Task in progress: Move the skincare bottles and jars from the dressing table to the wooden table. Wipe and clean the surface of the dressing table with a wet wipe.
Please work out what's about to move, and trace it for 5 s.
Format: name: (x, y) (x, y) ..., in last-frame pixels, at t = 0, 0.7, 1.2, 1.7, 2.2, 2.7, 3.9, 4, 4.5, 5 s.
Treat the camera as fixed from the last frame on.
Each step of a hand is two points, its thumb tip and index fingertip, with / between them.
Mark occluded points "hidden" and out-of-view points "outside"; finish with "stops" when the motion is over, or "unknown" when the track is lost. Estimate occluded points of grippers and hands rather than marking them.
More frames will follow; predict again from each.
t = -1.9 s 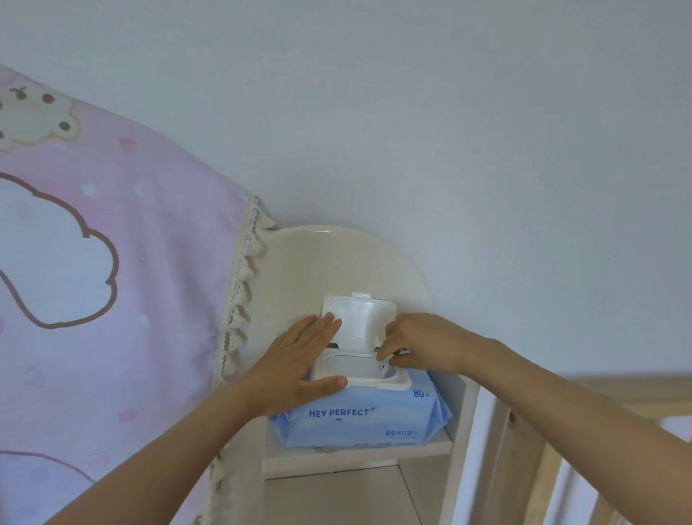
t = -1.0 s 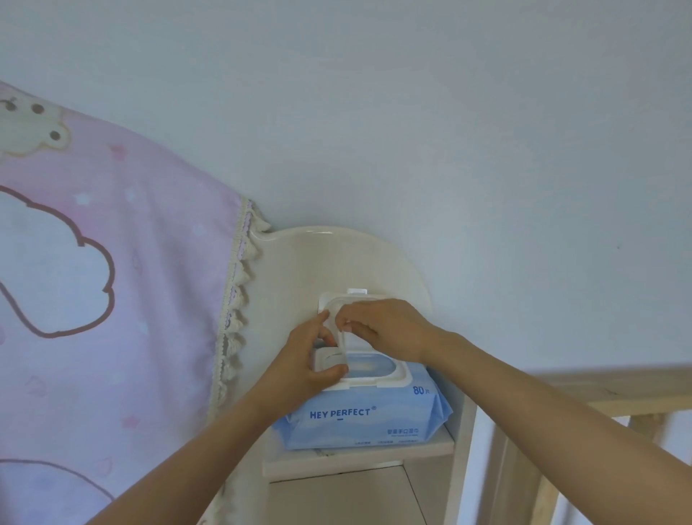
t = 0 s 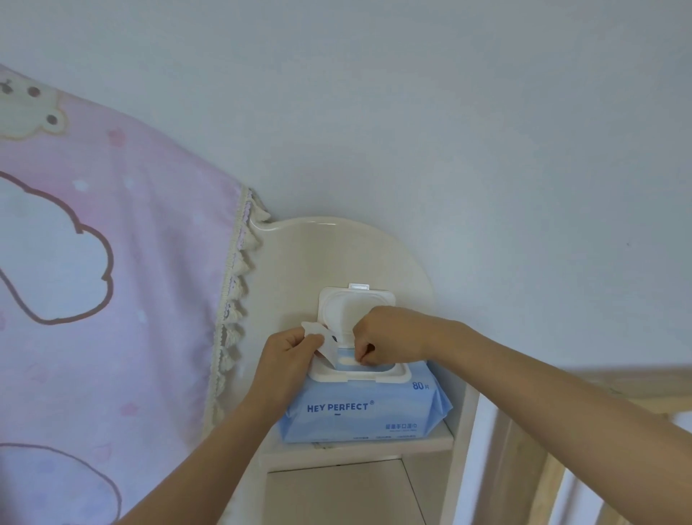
white wet wipe: hidden hidden (359, 341) (396, 293) (443, 385) outside outside outside outside outside
wipe pack sealing flap: (322, 339) (323, 339) (323, 338) (339, 320) (351, 329) (351, 329) (351, 329) (351, 329) hidden hidden
left hand: (317, 336)/(314, 352) (319, 333)/(316, 349) (316, 333)/(308, 349) (343, 326)/(329, 350) (364, 353)/(383, 374) outside outside outside outside outside
right hand: (373, 348)/(387, 359) (371, 345)/(375, 346) (374, 321)/(376, 325) (423, 260)/(431, 265) (470, 336)/(472, 346) outside outside outside outside outside

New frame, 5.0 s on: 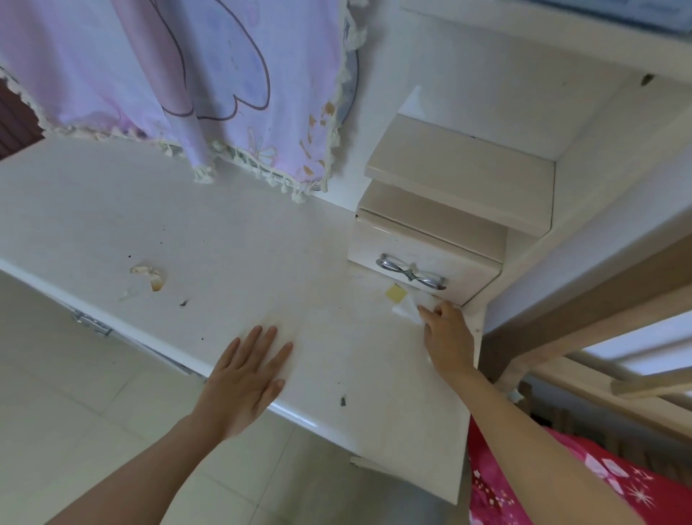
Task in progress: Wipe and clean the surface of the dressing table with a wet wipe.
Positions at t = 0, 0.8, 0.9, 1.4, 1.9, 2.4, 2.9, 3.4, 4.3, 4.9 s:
white wet wipe: (416, 311) (408, 286) (398, 287) (357, 316) (289, 380) (453, 341) (271, 343) (266, 258) (136, 253) (226, 203)
yellow paper scrap: (396, 293) (388, 275) (380, 285) (343, 327) (288, 369) (254, 468) (254, 468) (254, 468) (254, 468) hidden
orange-white peel scrap: (150, 276) (150, 276) (150, 276) (150, 276) (150, 276) (150, 276) (150, 276) (150, 276) (126, 287) hidden
left hand: (279, 367)/(282, 333) (279, 365)/(280, 340) (281, 366)/(281, 340) (278, 364)/(273, 340) (250, 383)/(252, 326) (208, 395)/(209, 341) (161, 394)/(152, 339) (70, 304)/(60, 263) (29, 288)/(57, 253) outside/(13, 223)
right hand: (430, 322)/(423, 310) (412, 302)/(417, 290) (398, 313)/(397, 287) (395, 334)/(368, 315) (330, 424)/(292, 401) (449, 373)/(446, 356) (312, 365)/(292, 342) (256, 288)/(267, 260) (96, 292)/(147, 256) (212, 230)/(233, 207)

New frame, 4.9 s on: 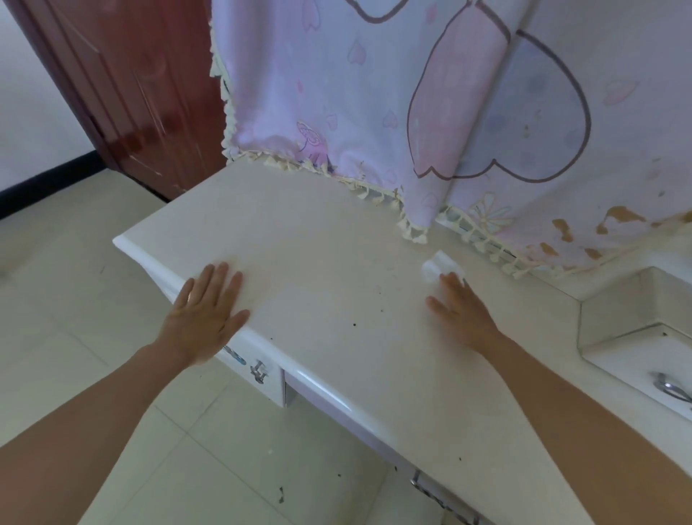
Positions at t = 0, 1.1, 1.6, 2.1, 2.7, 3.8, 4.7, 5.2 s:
white wet wipe: (441, 270) (323, 330) (345, 235) (305, 261) (220, 169) (316, 260) outside (448, 428)
left hand: (250, 313)/(232, 268) (244, 307)/(222, 267) (237, 301)/(225, 280) (243, 304)/(233, 289) (117, 218)/(109, 191) (259, 253)/(257, 250) (506, 446)/(481, 413) (333, 473)/(294, 460)
right hand: (427, 299)/(441, 272) (341, 347)/(339, 327) (339, 267)/(344, 240) (299, 290)/(316, 281) (199, 197)/(226, 179) (273, 273)/(316, 271) outside outside/(443, 476)

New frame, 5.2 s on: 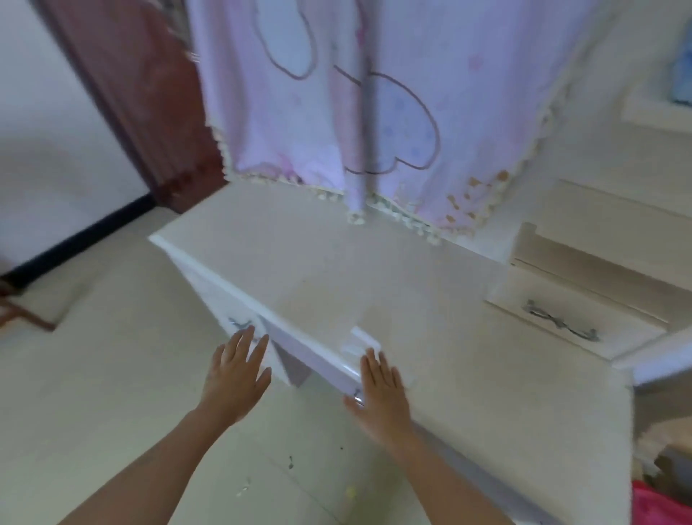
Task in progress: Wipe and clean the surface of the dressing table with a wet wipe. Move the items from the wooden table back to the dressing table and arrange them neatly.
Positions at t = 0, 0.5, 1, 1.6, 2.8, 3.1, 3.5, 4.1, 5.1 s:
white wet wipe: (362, 344) (106, 418) outside hidden outside outside outside outside hidden
left hand: (267, 357)/(252, 361) outside unknown
right hand: (345, 402)/(363, 382) (127, 455)/(107, 410) outside unknown

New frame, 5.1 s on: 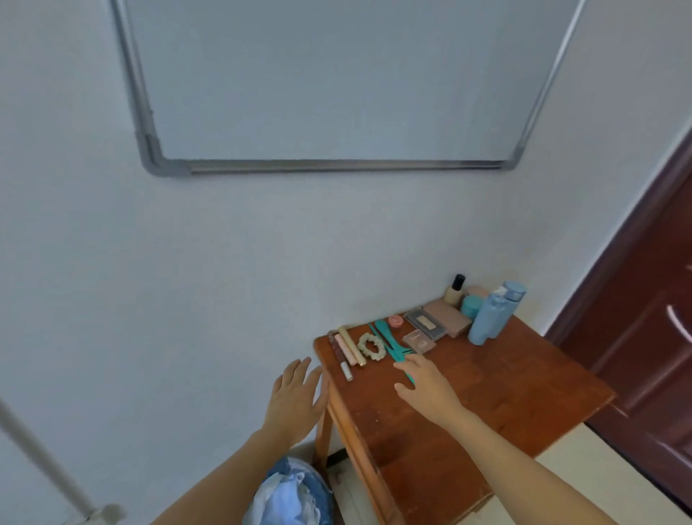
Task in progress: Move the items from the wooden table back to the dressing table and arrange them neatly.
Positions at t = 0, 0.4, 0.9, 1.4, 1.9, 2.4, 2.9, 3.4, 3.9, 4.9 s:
brown and pink makeup tubes: (341, 354) (341, 354) (341, 354) (341, 354) (337, 344) (336, 357) (339, 369) (359, 357) (455, 349) outside
gold tube and scrunchie: (362, 346) (362, 346) (362, 346) (362, 346) (360, 342) (357, 345) (368, 351) (402, 341) (518, 359) hidden
left hand: (325, 380)/(318, 397) (381, 391)/(368, 358) (372, 409)/(353, 388) (346, 359)/(342, 356) (337, 342)/(327, 341) (338, 360)/(324, 350) (344, 371)/(329, 361) (365, 361)/(349, 348) (457, 358)/(453, 331) outside
right hand: (393, 379)/(391, 356) (443, 380)/(437, 356) (435, 397)/(425, 380) (372, 354)/(368, 343) (359, 355)/(354, 340) (362, 352)/(353, 339) (373, 357)/(364, 341) (404, 345)/(398, 330) (525, 367)/(517, 350) unknown

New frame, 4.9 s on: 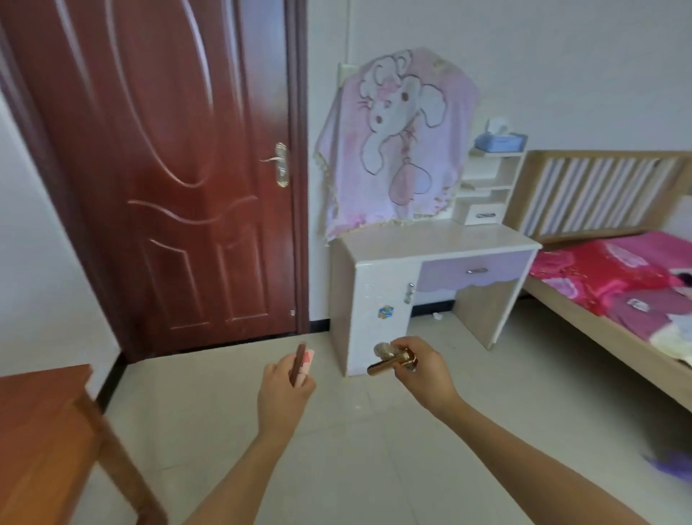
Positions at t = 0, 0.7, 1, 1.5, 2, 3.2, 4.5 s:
brown and pink makeup tubes: (302, 365) (370, 281) (377, 262) (389, 236) (370, 237) (353, 226) (356, 228)
gold tube and scrunchie: (390, 359) (435, 277) (429, 263) (427, 232) (395, 228) (373, 234) (362, 232)
left hand: (307, 378)/(306, 357) (372, 287)/(372, 281) (378, 269)/(378, 261) (390, 241)/(389, 236) (372, 242)/(367, 238) (356, 231)/(350, 231) (358, 234)/(350, 241)
right hand: (400, 365)/(391, 349) (443, 278)/(435, 270) (436, 264)/(429, 257) (431, 231)/(427, 227) (399, 227)/(394, 224) (377, 234)/(373, 231) (375, 241)/(368, 236)

